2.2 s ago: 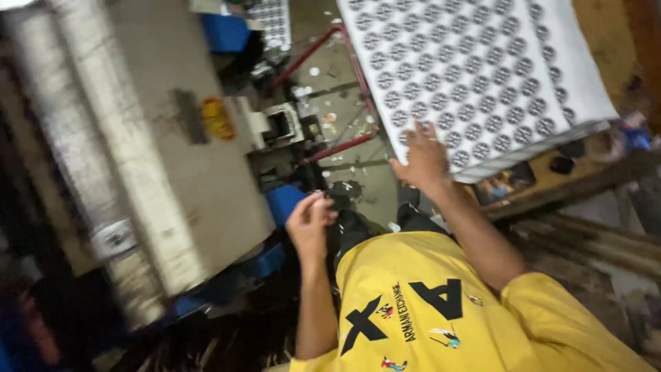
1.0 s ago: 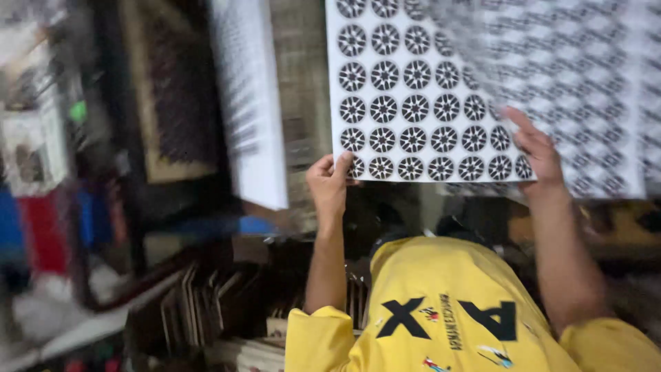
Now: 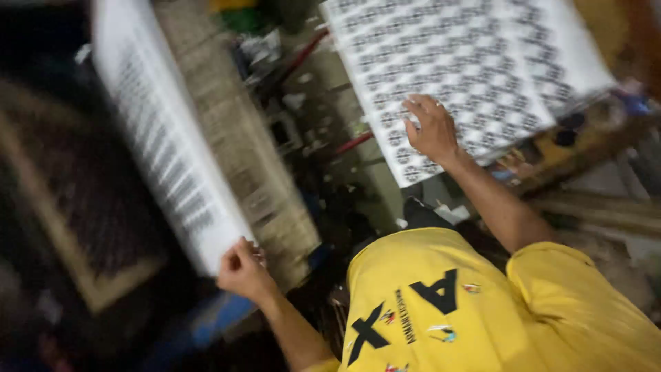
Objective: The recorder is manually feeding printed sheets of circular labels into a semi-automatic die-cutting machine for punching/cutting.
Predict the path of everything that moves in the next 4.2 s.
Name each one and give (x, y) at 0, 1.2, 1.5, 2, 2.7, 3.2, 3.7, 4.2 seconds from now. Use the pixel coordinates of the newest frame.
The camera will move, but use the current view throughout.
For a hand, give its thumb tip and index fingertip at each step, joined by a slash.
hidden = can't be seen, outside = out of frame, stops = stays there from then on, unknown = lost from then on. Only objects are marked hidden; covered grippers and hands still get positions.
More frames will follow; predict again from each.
printed sheet of circular labels: (165, 139) (159, 149) (156, 153) (156, 153) hidden hidden hidden hidden
printed sheet of circular labels: (439, 67) (387, 76) (332, 88) (256, 106) hidden hidden hidden (188, 141)
printed sheet of circular labels: hidden (543, 65) (543, 65) (543, 65) (461, 57) (467, 52) (471, 49) (266, 92)
left hand: (247, 227)/(247, 225) (390, 131)/(383, 118) (302, 184)/(306, 181) (223, 195)/(224, 200) (353, 170)/(354, 170) (397, 155)/(392, 162) (401, 126)/(406, 135) (256, 189)/(260, 189)
right hand: (411, 118)/(408, 106) (511, 116)/(520, 91) (437, 108)/(418, 90) (315, 142)/(309, 124) (482, 140)/(483, 123) (550, 97)/(575, 74) (531, 107)/(544, 83) (369, 109)/(359, 92)

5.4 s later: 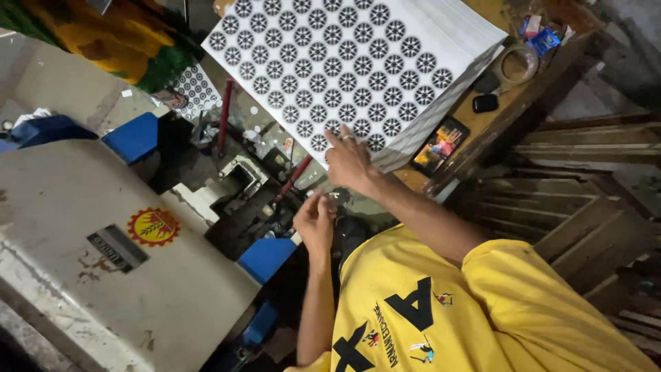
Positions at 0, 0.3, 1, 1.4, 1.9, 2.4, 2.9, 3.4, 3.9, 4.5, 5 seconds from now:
printed sheet of circular labels: (330, 62) (320, 72) (264, 131) (212, 143) (155, 216) hidden hidden hidden (155, 127) hidden hidden
printed sheet of circular labels: hidden hidden (374, 63) (374, 63) (374, 63) (332, 73) (319, 85) (290, 119) (207, 156) (117, 254) hidden
printed sheet of circular labels: hidden hidden hidden hidden hidden hidden hidden (391, 57) (391, 57) (390, 56) (321, 83)
left hand: (325, 200)/(323, 193) (318, 173)/(329, 171) (235, 257)/(238, 253) (204, 254)/(209, 256) (188, 309)/(186, 308) (314, 220)/(315, 215) (317, 170)/(326, 168) (252, 233)/(255, 225) (198, 256)/(202, 259) (184, 326)/(184, 319) (322, 206)/(320, 198)
right hand: (335, 170)/(329, 153) (340, 159)/(345, 159) (334, 140)/(320, 128) (238, 186)/(227, 171) (272, 188)/(261, 178) (334, 182)/(329, 162) (359, 154)/(354, 144) (354, 135)/(340, 117) (230, 188)/(221, 172) (323, 161)/(312, 136) (333, 184)/(329, 168)

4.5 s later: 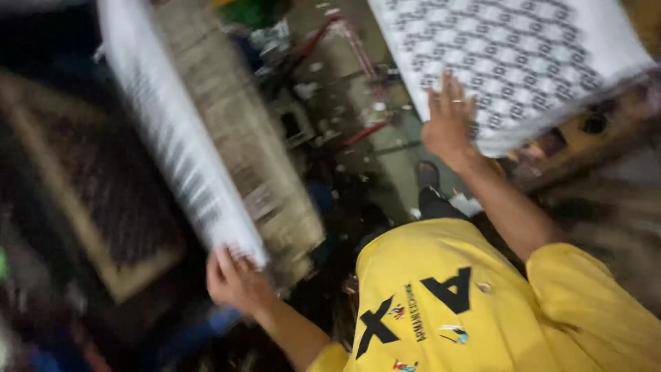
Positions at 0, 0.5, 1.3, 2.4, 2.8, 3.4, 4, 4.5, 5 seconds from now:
printed sheet of circular labels: (496, 52) (420, 54) (389, 69) (173, 148) (173, 148) (173, 148) (173, 148) (173, 148) hidden
printed sheet of circular labels: hidden hidden (489, 44) (489, 44) (489, 44) (426, 58) (371, 73) (224, 127) (59, 233)
printed sheet of circular labels: hidden hidden hidden hidden hidden hidden (486, 61) (486, 61) (479, 15)
left hand: (234, 240)/(233, 233) (412, 165)/(409, 158) (375, 148)/(370, 135) (267, 228)/(282, 210) (438, 180)/(438, 171) (396, 143)/(393, 149) (323, 153)/(327, 151) (229, 188)/(231, 193) (279, 301)/(299, 251)
right hand: (423, 122)/(425, 92) (418, 151)/(418, 134) (494, 103)/(480, 83) (360, 138)/(350, 130) (449, 156)/(445, 145) (476, 180)/(476, 175) (461, 100)/(450, 74) (312, 126)/(304, 107) (398, 120)/(398, 91)

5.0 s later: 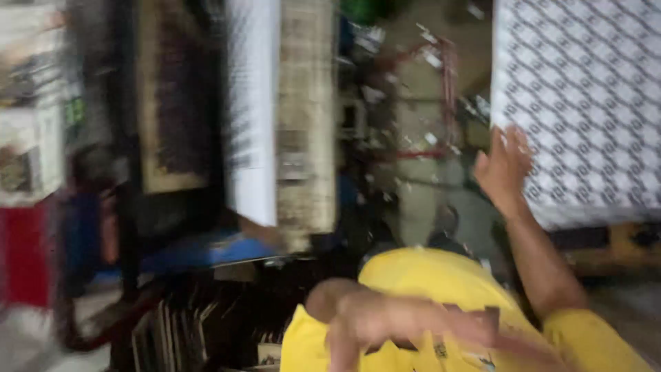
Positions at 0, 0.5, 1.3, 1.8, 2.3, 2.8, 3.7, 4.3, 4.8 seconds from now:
printed sheet of circular labels: (584, 98) (530, 124) (517, 121) (333, 91) (319, 50) (319, 50) (319, 50) (319, 50) hidden
printed sheet of circular labels: hidden hidden (575, 144) (575, 144) (575, 144) (575, 144) (524, 118) (342, 74) (271, 89)
right hand: (478, 156)/(492, 130) (488, 177)/(496, 158) (579, 182)/(580, 156) (408, 124)/(411, 106) (423, 182)/(417, 168) (570, 259)/(592, 253) (621, 191)/(660, 172) (402, 106)/(403, 88) (454, 140)/(454, 128)

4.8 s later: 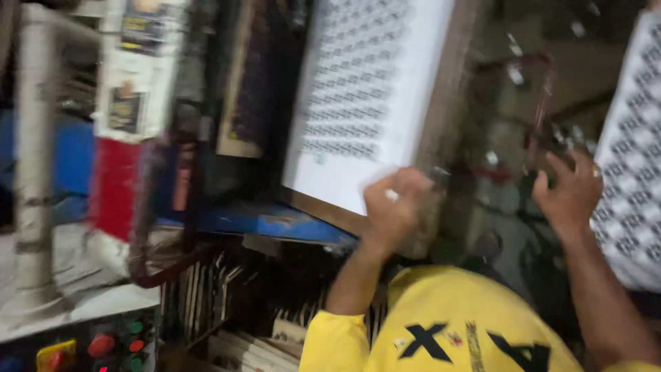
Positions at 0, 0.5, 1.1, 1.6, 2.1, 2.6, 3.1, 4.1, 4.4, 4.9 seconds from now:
printed sheet of circular labels: (632, 165) outside outside (586, 131) (400, 73) (403, 49) (403, 49) (403, 49) hidden hidden
printed sheet of circular labels: hidden hidden hidden outside outside outside outside (545, 110) (444, 71) (373, 66)
left hand: (392, 166)/(397, 166) outside (582, 193)/(576, 186) (451, 161)/(452, 167) (343, 130)/(336, 132) (377, 172)/(379, 172) (540, 211)/(532, 207) (461, 152)/(457, 142) (364, 131)/(362, 137) (325, 157)/(326, 156)
right hand: (541, 171)/(545, 158) (555, 219)/(587, 187) outside (625, 188)/(608, 170) (478, 133)/(480, 115) (537, 257)/(535, 253) (658, 305)/outside (638, 177)/(631, 153) (500, 123)/(520, 91) (499, 179)/(498, 162)

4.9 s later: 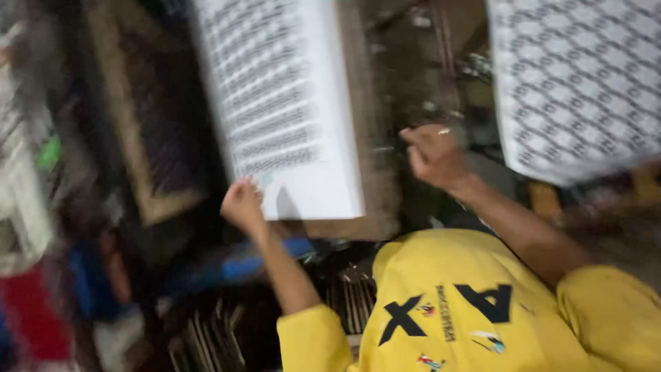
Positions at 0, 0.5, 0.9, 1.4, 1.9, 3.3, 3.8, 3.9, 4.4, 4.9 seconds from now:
printed sheet of circular labels: (584, 72) (584, 72) (561, 71) (544, 74) (334, 57) hidden hidden hidden hidden hidden
printed sheet of circular labels: hidden hidden hidden (579, 98) (579, 98) (545, 78) (599, 69) (574, 63) (357, 56) (282, 82)
left hand: (259, 186)/(260, 184) (478, 151)/(472, 144) (479, 152)/(470, 161) (482, 121)/(485, 128) (291, 143)/(296, 149) (487, 153)/(477, 150) (512, 114)/(512, 121) (508, 108)/(511, 111) (299, 135)/(302, 137) (259, 171)/(258, 176)
right hand: (420, 147)/(411, 133) (516, 217)/(511, 208) (636, 181)/(636, 173) (634, 130)/(659, 104) (418, 84)/(413, 66) (591, 191)/(618, 171) outside (648, 116)/outside (425, 77)/(420, 56) (418, 132)/(406, 117)

